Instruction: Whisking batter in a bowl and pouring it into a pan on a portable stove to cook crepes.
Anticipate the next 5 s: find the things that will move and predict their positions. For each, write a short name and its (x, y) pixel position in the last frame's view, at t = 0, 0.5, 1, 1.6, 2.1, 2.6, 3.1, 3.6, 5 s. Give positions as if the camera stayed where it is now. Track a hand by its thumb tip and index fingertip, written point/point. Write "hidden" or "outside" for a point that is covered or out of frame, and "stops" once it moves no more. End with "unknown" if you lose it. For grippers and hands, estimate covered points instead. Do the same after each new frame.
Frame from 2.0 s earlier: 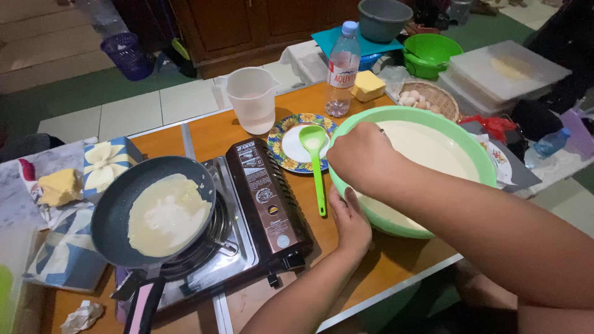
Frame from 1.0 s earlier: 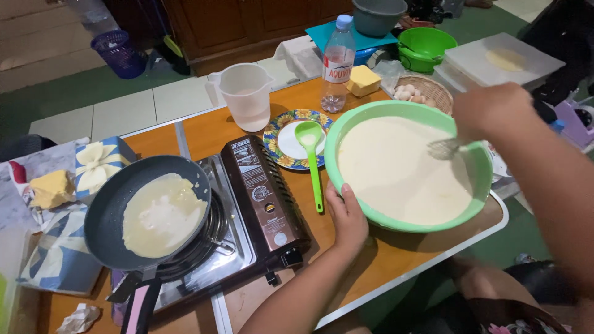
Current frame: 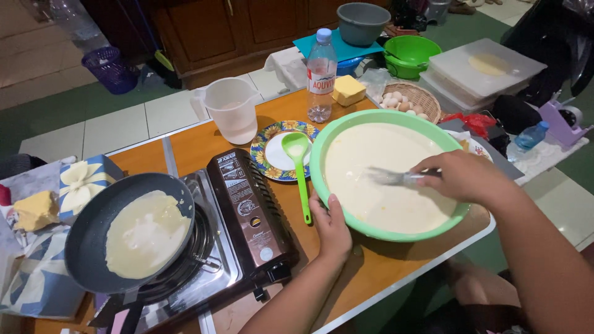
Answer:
metal balloon whisk: (403, 178) (411, 153) (408, 199) (408, 162) (439, 173) (402, 190) (413, 153) (353, 148) (371, 133)
right hand: (418, 188)/(412, 176) (422, 158)/(427, 152) (423, 205)/(429, 194) (424, 171)/(428, 158) (455, 179)/(467, 170) (436, 194)/(438, 196) (435, 169)/(445, 160) (378, 148)/(379, 149) (396, 122)/(396, 122)

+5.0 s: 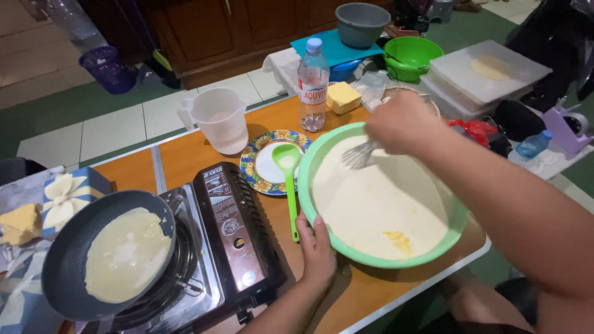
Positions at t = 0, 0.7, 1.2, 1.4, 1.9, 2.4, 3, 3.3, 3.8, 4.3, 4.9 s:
metal balloon whisk: (366, 148) (411, 186) (398, 228) (390, 217) (391, 216) (409, 203) (416, 210) (412, 209) (398, 204) (406, 177) (400, 217)
right hand: (392, 137)/(392, 137) (434, 197)/(436, 189) (418, 233)/(415, 223) (423, 223)/(422, 220) (423, 234)/(418, 215) (431, 219)/(433, 203) (435, 227)/(435, 217) (432, 223)/(429, 214) (413, 214)/(412, 201) (426, 187)/(429, 176) (423, 232)/(413, 213)

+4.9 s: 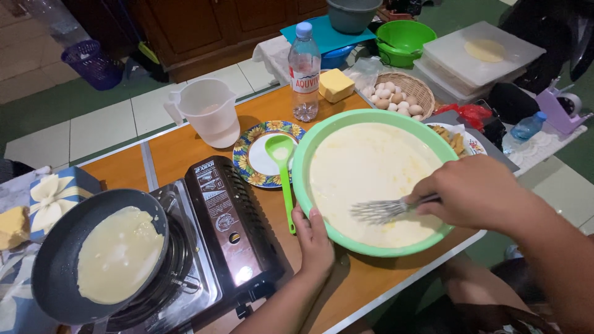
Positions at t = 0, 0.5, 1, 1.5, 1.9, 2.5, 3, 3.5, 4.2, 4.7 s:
metal balloon whisk: (395, 207) (363, 163) (413, 150) (391, 194) (406, 216) (400, 154) (450, 205) (372, 191) (350, 143) (328, 161)
right hand: (419, 220)/(408, 202) (387, 160)/(378, 158) (436, 149)/(429, 145) (410, 206)/(412, 195) (434, 232)/(421, 216) (418, 163)/(414, 153) (473, 205)/(479, 197) (388, 199)/(389, 190) (346, 112)/(348, 113) (322, 199)/(325, 193)

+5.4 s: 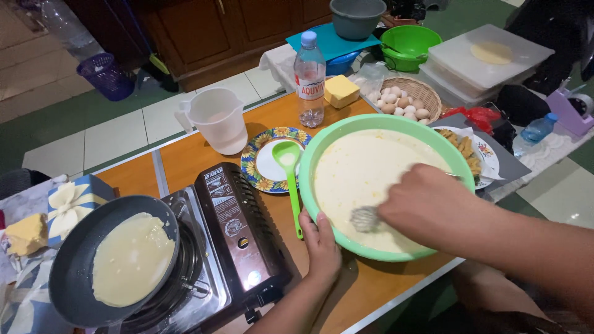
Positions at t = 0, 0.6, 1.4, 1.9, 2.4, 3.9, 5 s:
metal balloon whisk: (377, 214) (364, 141) (436, 210) (370, 170) (396, 164) (428, 193) (380, 146)
right hand: (407, 213)/(409, 216) (384, 128)/(384, 127) (455, 203)/(450, 198) (389, 172)/(385, 163) (405, 174)/(403, 162) (449, 203)/(442, 192) (407, 140)/(409, 139)

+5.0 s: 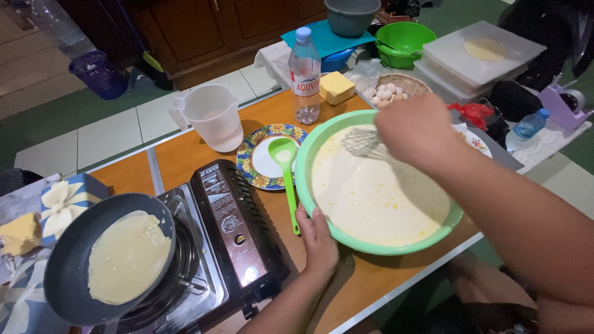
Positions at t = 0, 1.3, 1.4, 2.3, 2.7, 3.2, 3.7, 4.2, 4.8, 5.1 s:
metal balloon whisk: (373, 142) (363, 184) (362, 176) (387, 176) (386, 144) (444, 190) (372, 188) (408, 152) (387, 205) (406, 180)
right hand: (400, 135)/(402, 134) (380, 198)/(372, 185) (379, 190)/(371, 180) (414, 180)/(406, 171) (412, 145)/(400, 142) (466, 182)/(467, 176) (390, 193)/(386, 184) (426, 163)/(423, 152) (404, 213)/(394, 200) (431, 187)/(426, 175)

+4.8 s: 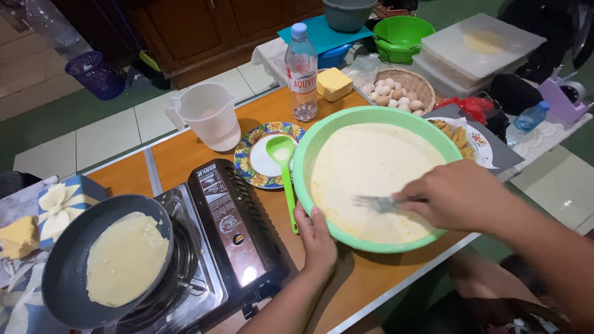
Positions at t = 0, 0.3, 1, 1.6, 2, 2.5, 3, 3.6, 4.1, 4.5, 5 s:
metal balloon whisk: (390, 202) (409, 177) (440, 164) (388, 197) (397, 155) (393, 195) (412, 152) (395, 158) (403, 188) (400, 195) (401, 185)
right hand: (408, 211)/(397, 197) (434, 184)/(429, 172) (463, 166)/(463, 164) (405, 199)/(404, 191) (415, 163)/(413, 153) (403, 195)/(401, 191) (461, 164)/(454, 155) (418, 175)/(418, 162) (417, 196)/(416, 184) (410, 202)/(408, 188) (407, 203)/(410, 191)

